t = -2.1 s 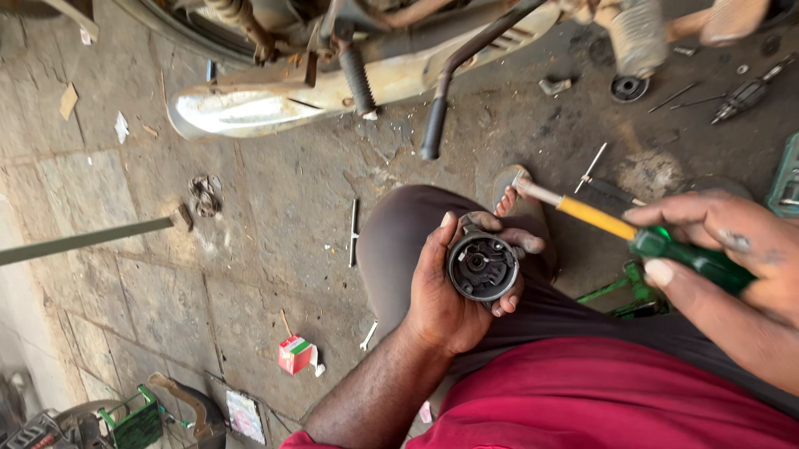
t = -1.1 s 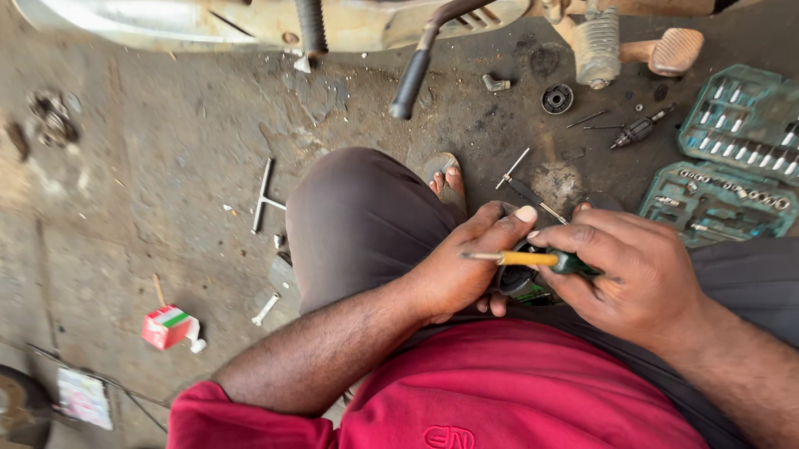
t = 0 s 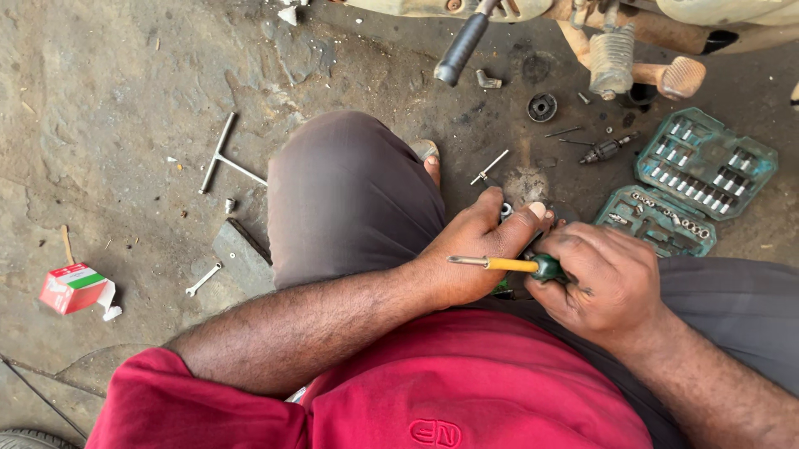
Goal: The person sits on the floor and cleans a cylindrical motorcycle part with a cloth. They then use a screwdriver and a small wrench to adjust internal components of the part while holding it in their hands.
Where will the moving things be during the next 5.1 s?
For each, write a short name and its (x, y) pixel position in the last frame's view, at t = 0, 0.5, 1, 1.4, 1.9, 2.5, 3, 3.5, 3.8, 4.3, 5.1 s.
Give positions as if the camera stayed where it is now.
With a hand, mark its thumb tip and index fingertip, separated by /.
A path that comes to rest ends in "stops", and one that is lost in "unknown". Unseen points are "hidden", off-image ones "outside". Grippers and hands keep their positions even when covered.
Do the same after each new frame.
round metal motor end housing: (524, 243) (528, 235) (521, 261) (524, 264) (524, 267) (532, 249) (532, 241) (532, 254) (527, 240) (530, 237) (508, 235)
green and yellow screwdriver: (522, 266) (533, 252) (542, 251) (543, 252) (538, 255) (552, 232) (532, 270) (544, 246) (532, 268) (552, 262) (598, 229)
left hand: (539, 213)/(515, 228) (534, 200)/(522, 211) (539, 207)/(542, 237) (545, 206)/(543, 254) (545, 208)/(539, 251) (543, 191)/(553, 235) (534, 192)/(537, 223) (538, 198)/(547, 243) (529, 191)/(536, 222) (531, 196)/(530, 209) (506, 184)/(515, 201)
right hand: (532, 269)/(552, 248) (540, 260)/(555, 252) (554, 256)/(564, 235) (554, 259)/(559, 235) (547, 255)/(563, 245) (553, 234)/(570, 230) (543, 266)/(550, 257) (558, 239)/(572, 236) (541, 265)/(549, 255) (545, 259)/(562, 250) (570, 249)/(582, 227)

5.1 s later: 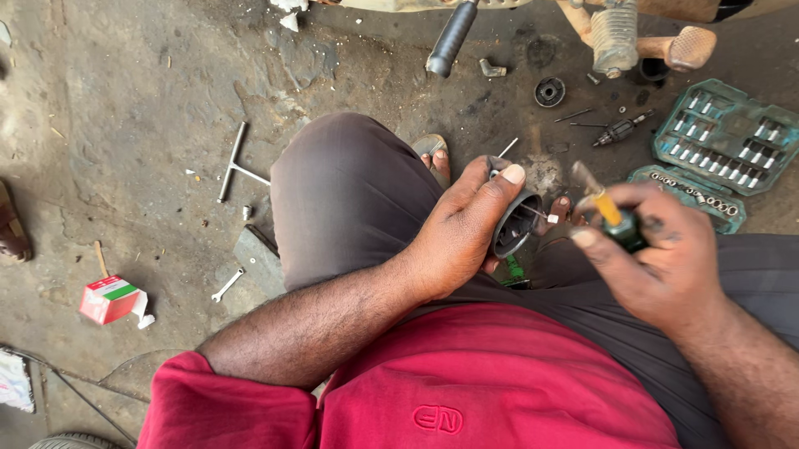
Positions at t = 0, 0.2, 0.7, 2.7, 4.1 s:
round metal motor end housing: (516, 223) (502, 211) (410, 190) (580, 146) (513, 179)
left hand: (509, 173)/(521, 189) (492, 155)/(512, 171) (375, 145)/(428, 146) (587, 102)/(639, 74) (518, 130)/(555, 155)
right hand: (581, 234)/(593, 211) (616, 231)/(628, 196) outside (793, 271)/(778, 254) (564, 218)/(548, 202)

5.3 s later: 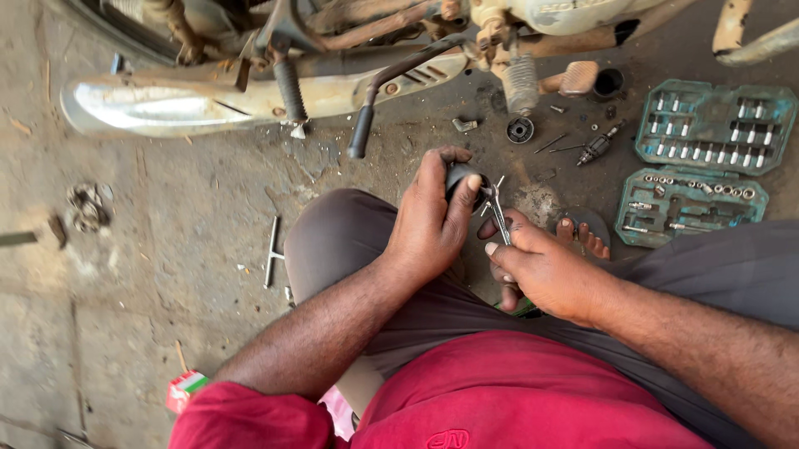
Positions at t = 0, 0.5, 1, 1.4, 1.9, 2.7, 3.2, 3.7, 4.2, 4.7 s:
round metal motor end housing: (466, 186) (457, 187) (459, 187) (462, 190) (461, 221) (452, 174) (455, 220) (456, 186) (463, 194) (465, 194)
small silver wrench: (501, 224) (507, 229) (512, 230) (511, 237) (512, 236) (497, 212) (502, 222) (492, 214) (514, 175) (523, 218)
left hand: (473, 181)/(461, 156) (453, 199)/(457, 153) (466, 174)/(461, 150) (470, 189)/(462, 151) (473, 231)/(486, 185) (466, 177)/(456, 144) (463, 233)/(481, 196) (469, 192)/(463, 152) (476, 201)/(480, 163) (482, 201)/(481, 156)
right hand: (488, 246)/(483, 240) (505, 243)/(479, 233) (509, 241)/(480, 231) (512, 245)/(482, 235) (516, 249)/(498, 228) (497, 243)/(483, 251) (536, 207)/(531, 192) (465, 239)/(460, 245) (550, 191)/(541, 168) (523, 210)/(523, 220)

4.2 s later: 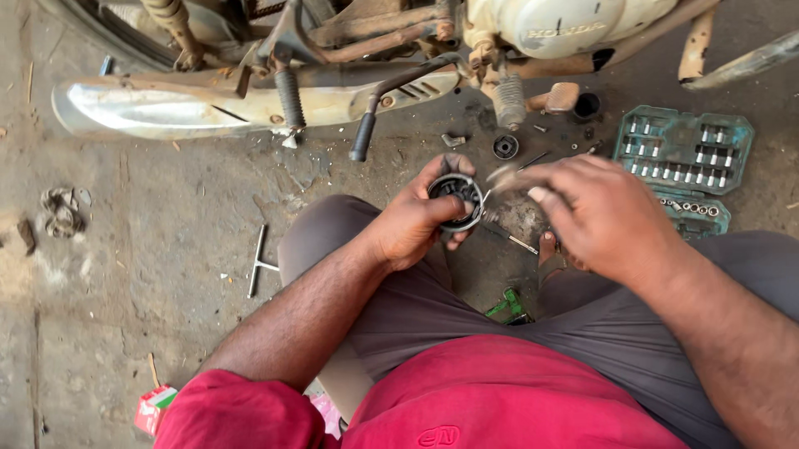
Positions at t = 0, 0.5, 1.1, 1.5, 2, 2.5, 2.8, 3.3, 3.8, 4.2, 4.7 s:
round metal motor end housing: (454, 202) (458, 201) (465, 204) (454, 201) (459, 206) (454, 220) (456, 209) (447, 227) (465, 204) (455, 217) (450, 225)
small silver wrench: (503, 185) (512, 225) (519, 221) (515, 234) (502, 258) (506, 261) (506, 262) (487, 247) (503, 231) (492, 231) (495, 239)
left hand: (467, 209)/(471, 173) (474, 208)/(473, 165) (477, 210)/(480, 167) (466, 205)/(462, 163) (465, 218)/(465, 190) (456, 227)/(467, 201) (454, 229)/(466, 169) (453, 240)/(484, 194) (463, 217)/(455, 173) (464, 229)/(483, 183) (458, 237)/(479, 205)
right hand: (537, 199)/(529, 179) (512, 217)/(511, 228) (510, 215)/(521, 209) (525, 218)/(503, 215) (517, 224)/(493, 240) (510, 227)/(491, 246) (507, 230)/(488, 250) (499, 263)/(494, 245) (515, 246)/(528, 238) (482, 241)/(476, 229) (505, 249)/(506, 216)

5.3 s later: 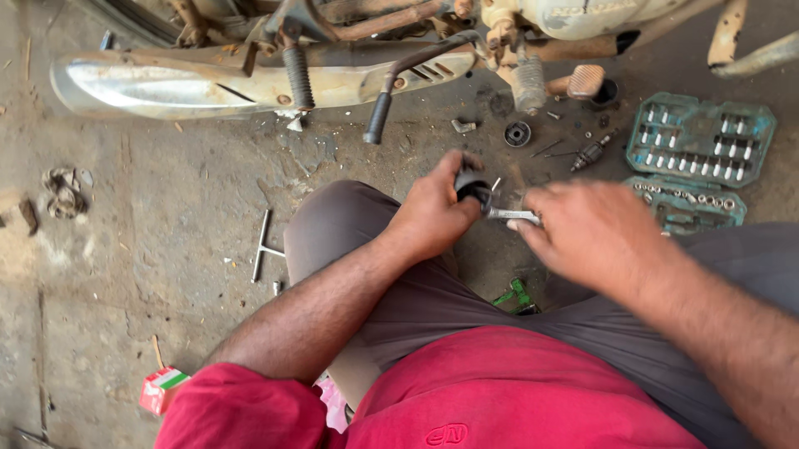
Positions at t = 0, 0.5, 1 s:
small silver wrench: (518, 216) (494, 211) (509, 220)
right hand: (525, 228)/(538, 214) (501, 217)/(488, 196) (526, 242)/(534, 240)

